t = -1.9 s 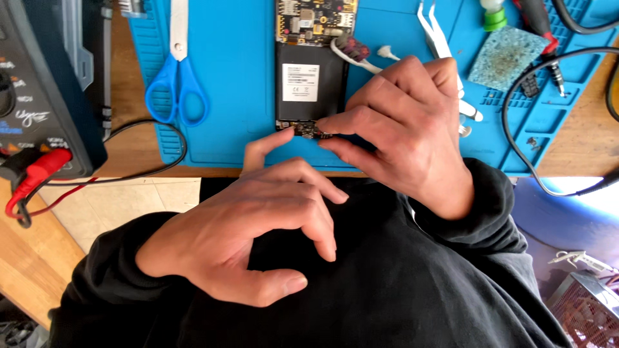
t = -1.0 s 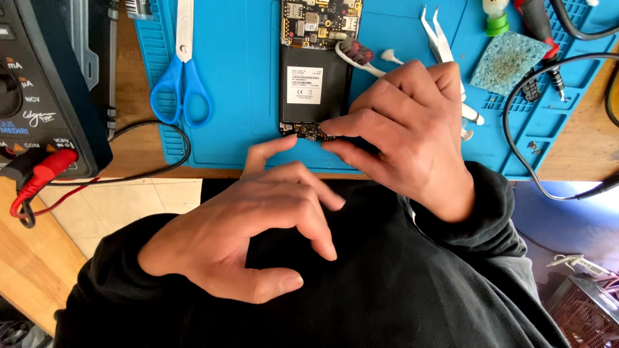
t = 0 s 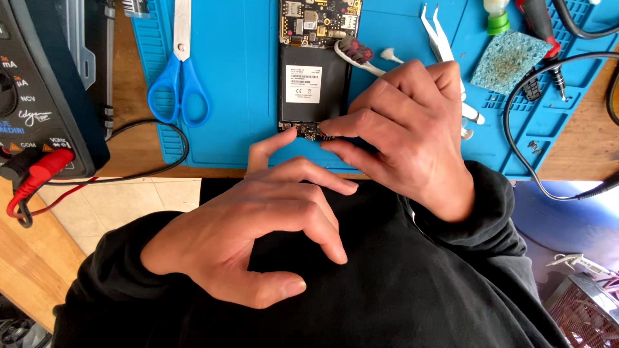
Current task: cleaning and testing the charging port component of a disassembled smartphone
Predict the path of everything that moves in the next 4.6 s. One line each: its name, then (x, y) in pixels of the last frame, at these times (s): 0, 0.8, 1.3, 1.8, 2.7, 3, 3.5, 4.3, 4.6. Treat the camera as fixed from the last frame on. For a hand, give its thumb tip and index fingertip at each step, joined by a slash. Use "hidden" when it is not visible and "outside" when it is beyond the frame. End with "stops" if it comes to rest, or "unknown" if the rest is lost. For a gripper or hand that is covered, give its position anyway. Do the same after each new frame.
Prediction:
left hand: (307, 281)/(332, 265) (298, 286)/(331, 263) (300, 289)/(332, 262) (294, 289)/(334, 261) (301, 295)/(347, 258) (295, 297)/(343, 259) (295, 296)/(339, 258) (299, 294)/(343, 256) (300, 292)/(342, 256)
right hand: (316, 139)/(320, 120) (315, 139)/(319, 122) (308, 143)/(306, 124) (308, 143)/(304, 115) (314, 145)/(310, 121) (310, 144)/(304, 124) (313, 140)/(299, 127) (318, 127)/(310, 129) (317, 127)/(307, 127)

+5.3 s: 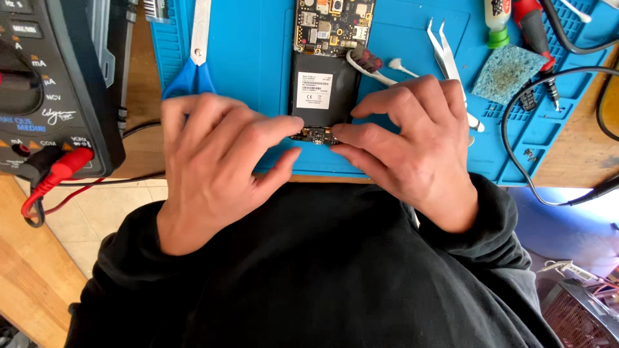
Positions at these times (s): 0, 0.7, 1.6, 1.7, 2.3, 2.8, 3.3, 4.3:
small charging port circuit board: (316, 136) (322, 136) (328, 133) (328, 134) (330, 134) (331, 137) (330, 138) (335, 138)
left hand: (298, 133)/(291, 123) (310, 122)/(298, 129) (306, 115)/(304, 135) (305, 115)/(306, 136) (315, 119)/(310, 132) (322, 125)/(308, 130) (327, 124)/(308, 132) (328, 125)/(314, 136)
right hand: (329, 143)/(337, 124) (334, 144)/(341, 124) (347, 156)/(346, 138) (344, 154)/(342, 137) (344, 151)/(344, 141) (341, 142)/(345, 130) (335, 145)/(343, 131) (351, 146)/(351, 140)

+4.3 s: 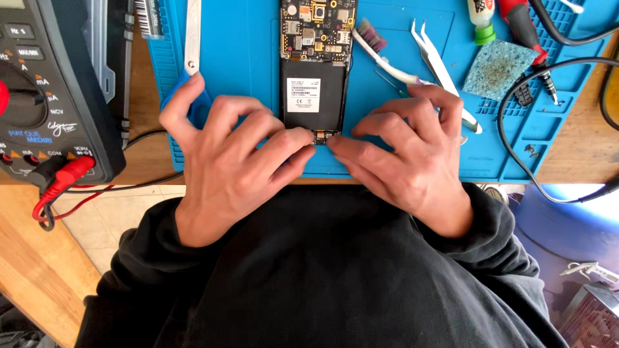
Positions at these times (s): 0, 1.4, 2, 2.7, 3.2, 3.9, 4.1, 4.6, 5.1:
small charging port circuit board: (319, 138) (317, 137) (316, 136) (313, 135) stops
left hand: (312, 126)/(298, 137) (315, 134)/(325, 146) (310, 144)/(314, 143) (275, 148)/(291, 149) (268, 144)/(288, 146) (280, 135)/(297, 143) (263, 148)/(298, 137) (286, 129)/(282, 119) (297, 126)/(282, 130)
right hand: (335, 145)/(335, 140) (362, 155)/(358, 149) (358, 152)/(355, 141) (331, 151)/(332, 134) (329, 149)/(329, 132) (330, 146)/(330, 130) (330, 150)/(331, 133) (332, 144)/(330, 131) (328, 141)/(324, 137)

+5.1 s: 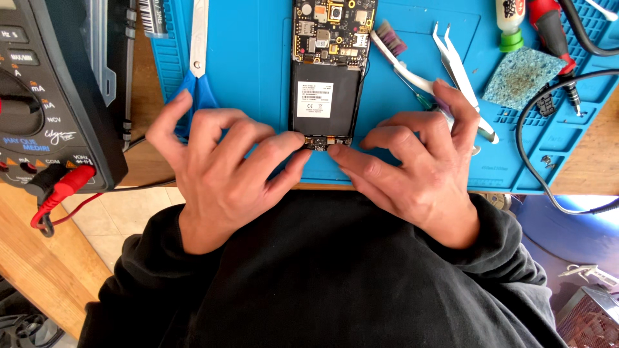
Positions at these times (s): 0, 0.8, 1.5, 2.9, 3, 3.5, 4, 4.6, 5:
small charging port circuit board: (319, 143) (325, 142) (326, 143) (332, 145) stops
left hand: (308, 134)/(292, 138) (290, 130)/(317, 147) (302, 128)/(320, 148) (316, 136)/(323, 146) (319, 134)/(320, 147) (317, 137)/(334, 155) (319, 149)/(337, 157) (333, 138)/(334, 134) (337, 140)/(326, 134)
right hand: (339, 152)/(335, 147) (348, 168)/(345, 152) (346, 154)/(347, 145) (351, 170)/(347, 145) stops

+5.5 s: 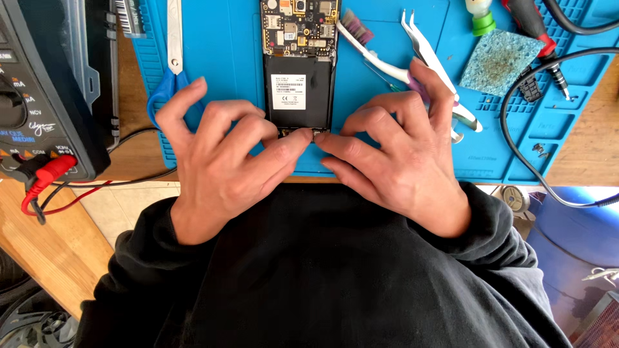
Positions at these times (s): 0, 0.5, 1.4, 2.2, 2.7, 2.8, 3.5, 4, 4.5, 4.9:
small charging port circuit board: (303, 133) (302, 132) (301, 134) (284, 134) (288, 134) (288, 134) (293, 133) (288, 133) stops
left hand: (283, 115)/(301, 135) (292, 117)/(299, 143) (291, 119)/(300, 141) (265, 126)/(277, 144) (261, 119)/(263, 135) (258, 117)/(262, 138) (284, 118)/(272, 131) (271, 123)/(286, 140) (270, 133)/(278, 145) (275, 133)/(278, 147)
right hand: (319, 153)/(320, 132) (320, 153)/(321, 132) (318, 152)/(318, 134) (304, 134)/(297, 129) (312, 141)/(311, 139) (313, 142)/(313, 137) (314, 147)/(311, 133) (310, 146)/(310, 130) (303, 132)/(305, 137) (309, 143)/(299, 132)

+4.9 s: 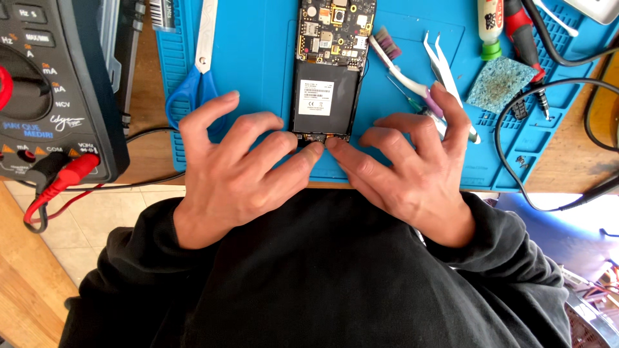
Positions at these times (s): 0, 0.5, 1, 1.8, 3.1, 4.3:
small charging port circuit board: (320, 138) (324, 140) (325, 139) (333, 138) (323, 144) (324, 143)
white and purple toothbrush: (418, 88) (418, 88) (418, 88) (418, 88) (431, 81) (433, 85)
left hand: (311, 136)/(312, 150) (315, 138)/(313, 152) (311, 134)/(318, 150) (313, 140)/(330, 150) (322, 131)/(319, 145) (319, 127)/(323, 146)
right hand: (342, 147)/(331, 136) (344, 160)/(333, 137) (352, 164)/(345, 146) (358, 162)/(351, 144) (412, 112)/(447, 94) (358, 169)/(357, 144)

